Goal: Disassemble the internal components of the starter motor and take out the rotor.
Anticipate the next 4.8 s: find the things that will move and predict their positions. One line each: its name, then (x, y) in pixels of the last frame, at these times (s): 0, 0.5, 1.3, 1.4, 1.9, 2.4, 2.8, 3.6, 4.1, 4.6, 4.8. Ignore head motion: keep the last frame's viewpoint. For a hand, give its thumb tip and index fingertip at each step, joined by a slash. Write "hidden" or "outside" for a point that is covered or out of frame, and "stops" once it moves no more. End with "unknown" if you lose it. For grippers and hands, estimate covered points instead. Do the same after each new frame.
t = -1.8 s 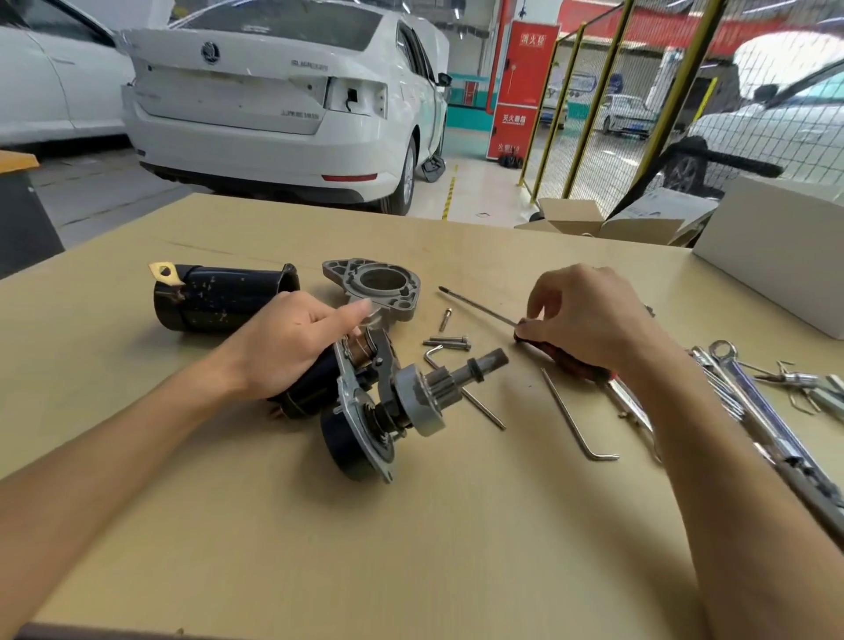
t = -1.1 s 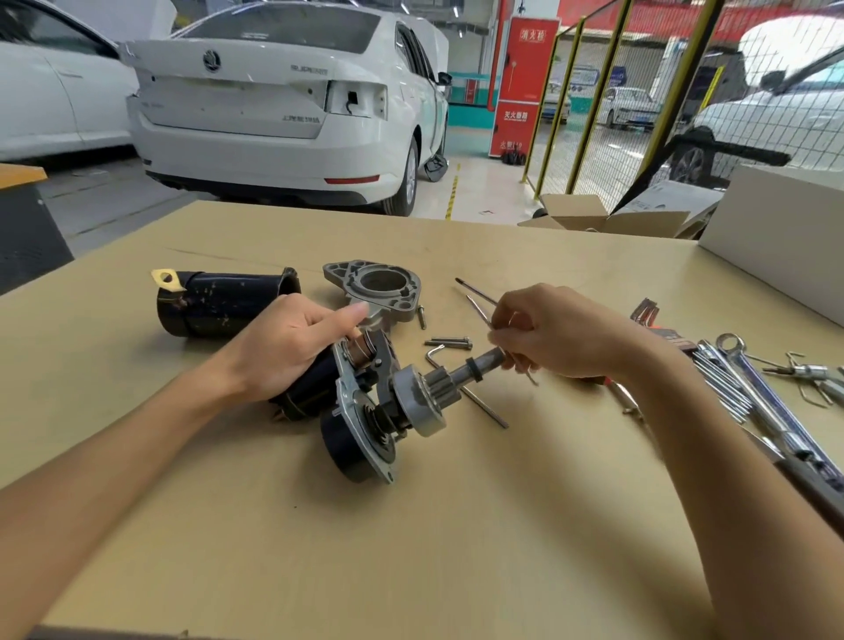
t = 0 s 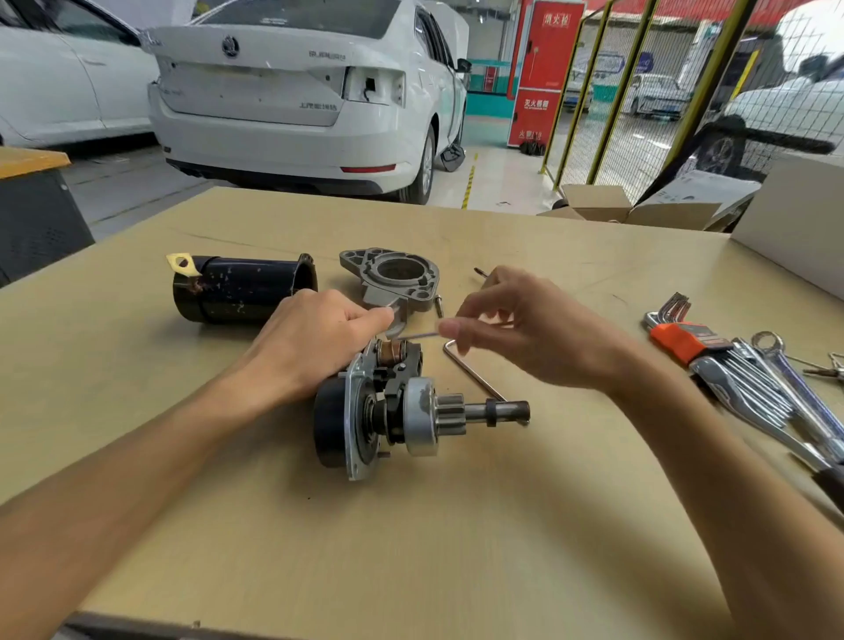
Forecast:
starter motor drive assembly with pinion shaft: (385, 402) (385, 414) (386, 414) (385, 414) (386, 416) (378, 407) (380, 406) (376, 396) (363, 398) stops
small silver L-shaped hex key: (438, 333) (438, 303) (430, 308) (429, 308) (417, 296) (443, 323) (432, 350) (423, 350) (427, 347) stops
left hand: (392, 303)/(336, 354) (407, 319)/(347, 358) (412, 319)/(351, 356) (411, 317)/(352, 356) (408, 321)/(356, 356) (401, 320)/(342, 350) (398, 318)/(338, 350) (439, 307)/(419, 357) (428, 351)/(418, 374) stops
right hand: (439, 331)/(450, 353) (422, 285)/(425, 332) (418, 284)/(421, 331) (418, 286)/(420, 334) (404, 287)/(406, 317) (450, 332)/(437, 333) (426, 357)/(415, 346) (411, 351)/(406, 349) (427, 339)/(423, 328) (458, 320)/(480, 376) (454, 327)/(463, 367)

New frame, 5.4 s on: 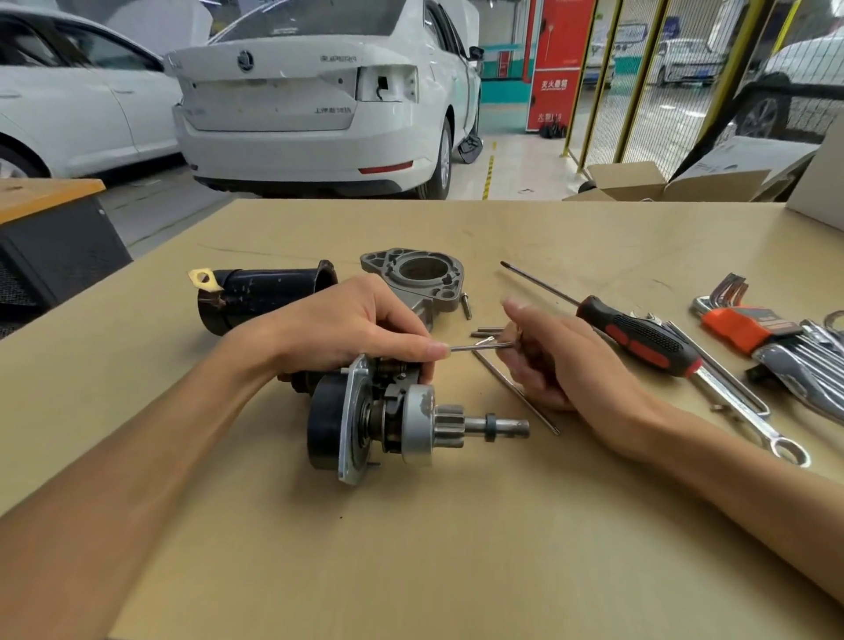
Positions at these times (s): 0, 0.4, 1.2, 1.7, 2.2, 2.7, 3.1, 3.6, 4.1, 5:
left hand: (449, 347)/(434, 379) (451, 347)/(438, 373) (445, 340)/(435, 370) (450, 350)/(439, 371) (449, 349)/(437, 370) (447, 359)/(435, 372) (449, 354)/(438, 363) (441, 352)/(438, 352) (444, 355)/(435, 368) (439, 351)/(433, 361)
right hand: (501, 297)/(514, 372) (511, 347)/(488, 363) (495, 317)/(503, 380) (513, 299)/(494, 366) (504, 349)/(476, 353) (492, 330)/(512, 384) (491, 323)/(486, 364) (510, 301)/(481, 369) (512, 331)/(483, 372) (494, 347)/(463, 348)

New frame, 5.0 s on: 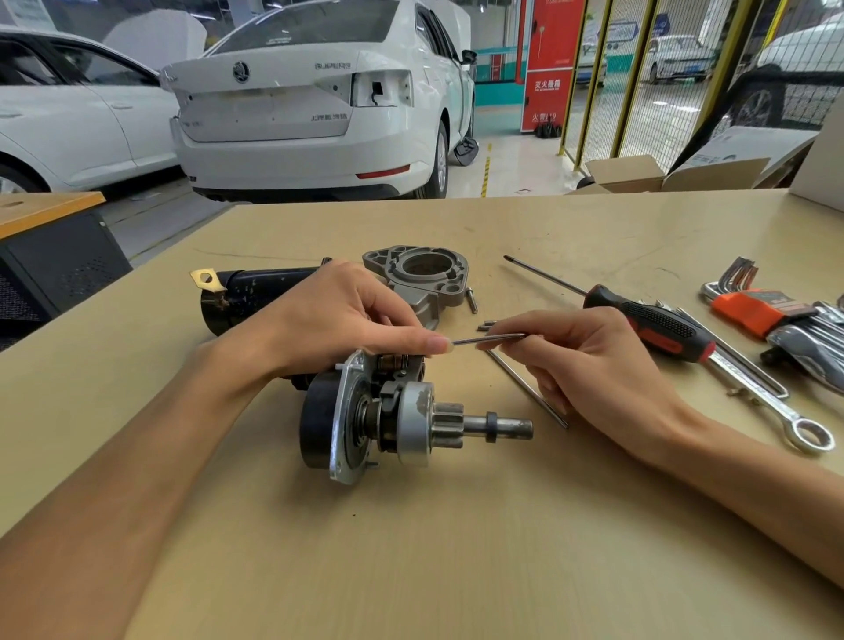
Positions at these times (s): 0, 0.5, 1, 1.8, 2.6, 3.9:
starter motor drive assembly with pinion shaft: (378, 410) (367, 415) (365, 415) (362, 407) stops
left hand: (449, 341)/(441, 353) (439, 346)/(441, 362) (436, 346)/(435, 358) (430, 279)/(425, 307) (433, 346)/(429, 355) (433, 354)/(428, 356)
right hand: (503, 338)/(472, 338) (494, 323)/(483, 307) (521, 296)/(476, 333) (483, 351)/(472, 352) (491, 312)/(517, 375) (506, 354)/(490, 373)

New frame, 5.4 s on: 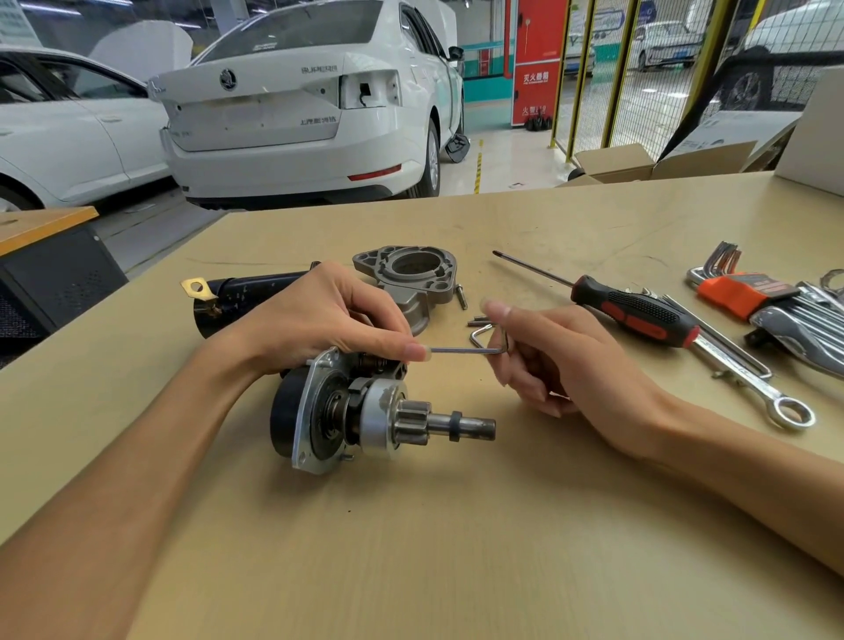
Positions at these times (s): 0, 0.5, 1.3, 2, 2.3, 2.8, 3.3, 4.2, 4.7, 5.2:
small silver L-shaped hex key: (442, 350) (441, 342) (440, 340) (440, 332) (440, 335) (442, 343) (441, 340) (440, 342) (441, 343) (442, 336)
left hand: (423, 348)/(417, 352) (421, 352)/(418, 354) (417, 362)/(411, 357) (422, 347)/(415, 348) (422, 347)/(413, 349) (415, 283)/(418, 335) (417, 283)/(418, 341) (411, 350)/(415, 355) stops
right hand: (481, 304)/(513, 384) (490, 350)/(468, 363) (492, 304)/(482, 384) (497, 322)/(471, 347) (477, 312)/(504, 379) (486, 325)/(507, 384) (486, 321)/(495, 379) (497, 281)/(471, 374) (495, 300)/(469, 375) (493, 349)/(469, 366)

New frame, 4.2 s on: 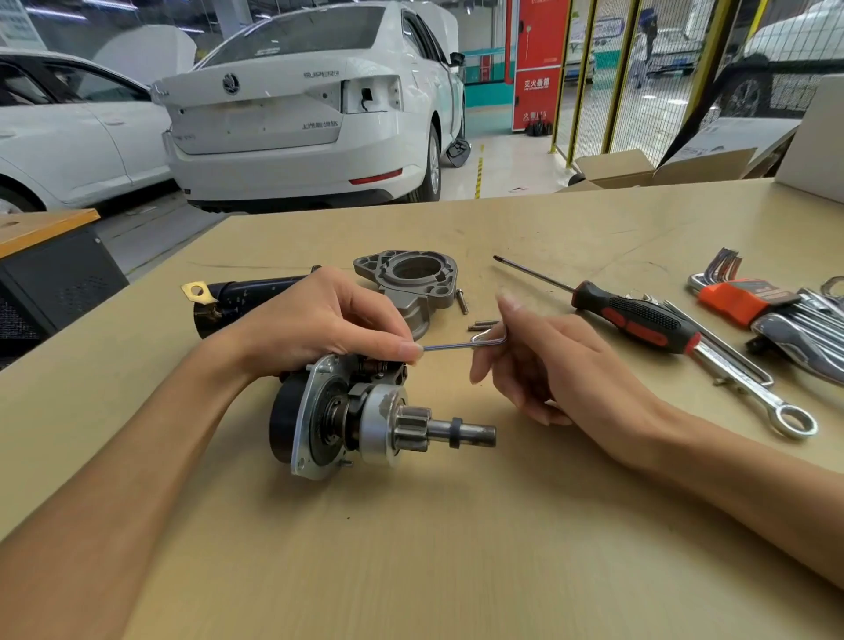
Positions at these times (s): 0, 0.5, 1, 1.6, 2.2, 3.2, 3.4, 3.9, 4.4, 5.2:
left hand: (411, 355)/(415, 360) (409, 350)/(419, 357) (411, 353)/(420, 354) (411, 354)/(417, 352) (413, 356)/(415, 354) (412, 296)/(417, 356) (412, 296)/(415, 361) (412, 299)/(415, 361) (412, 299)/(415, 359) (415, 352)/(416, 356)
right hand: (498, 287)/(471, 379) (496, 306)/(470, 381) (493, 354)/(469, 372) (495, 305)/(498, 370) (484, 319)/(510, 374) (490, 329)/(502, 379) (492, 326)/(505, 376) (476, 332)/(484, 390) (484, 324)/(491, 379) (485, 312)/(468, 370)

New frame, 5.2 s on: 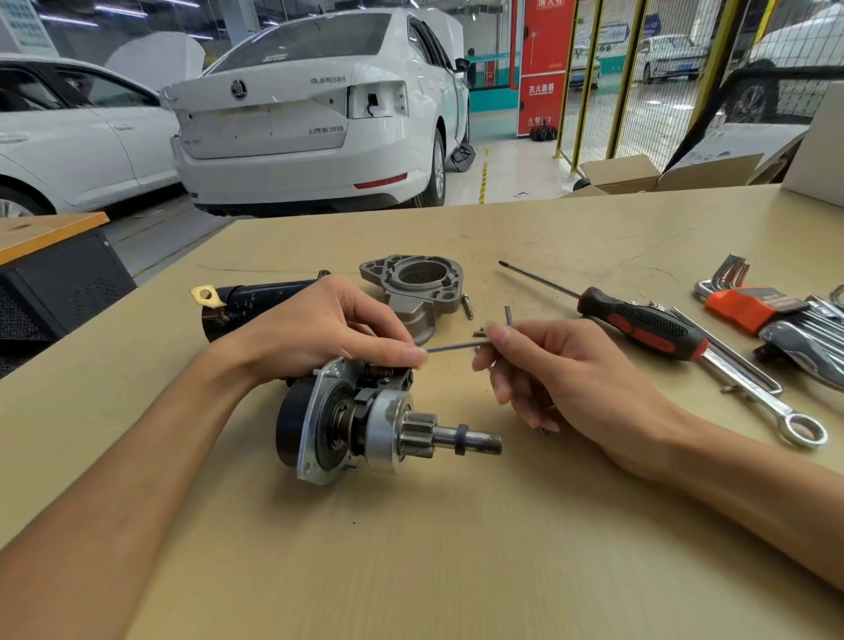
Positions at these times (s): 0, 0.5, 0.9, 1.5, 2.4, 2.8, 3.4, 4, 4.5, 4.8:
right hand: (490, 317)/(473, 376) (499, 359)/(480, 380) (502, 343)/(466, 353) (489, 322)/(503, 368) (502, 355)/(464, 372) (508, 307)/(498, 370) (479, 345)/(458, 326) (498, 347)/(462, 350) (488, 334)/(462, 346) (484, 329)/(459, 354)

